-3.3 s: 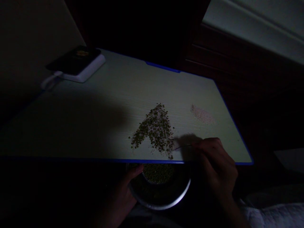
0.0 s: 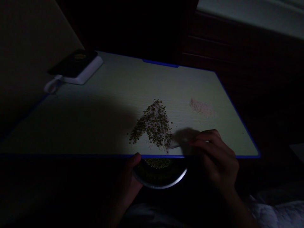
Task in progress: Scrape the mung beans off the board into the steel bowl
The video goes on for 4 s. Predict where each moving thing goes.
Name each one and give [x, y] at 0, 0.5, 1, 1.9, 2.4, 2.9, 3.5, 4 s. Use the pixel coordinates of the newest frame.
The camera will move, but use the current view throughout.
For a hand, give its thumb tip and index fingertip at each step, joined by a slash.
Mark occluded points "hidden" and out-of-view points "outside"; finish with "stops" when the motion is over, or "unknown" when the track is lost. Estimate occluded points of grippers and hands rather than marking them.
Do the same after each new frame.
small clear plastic scraper: [178, 145] [173, 149] [173, 149] [174, 150] [176, 144] [176, 147] [177, 151] [174, 146]
left hand: [140, 153]/[142, 145] [139, 153]/[142, 150] [141, 153]/[143, 148] [140, 153]/[140, 144] [138, 154]/[141, 146] [137, 153]/[142, 150] [143, 160]/[136, 153] [139, 151]/[143, 147]

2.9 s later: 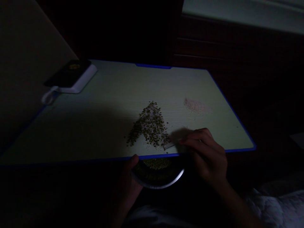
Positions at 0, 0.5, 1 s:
left hand: [137, 154]/[141, 151] [143, 160]/[136, 155] [139, 152]/[143, 148]

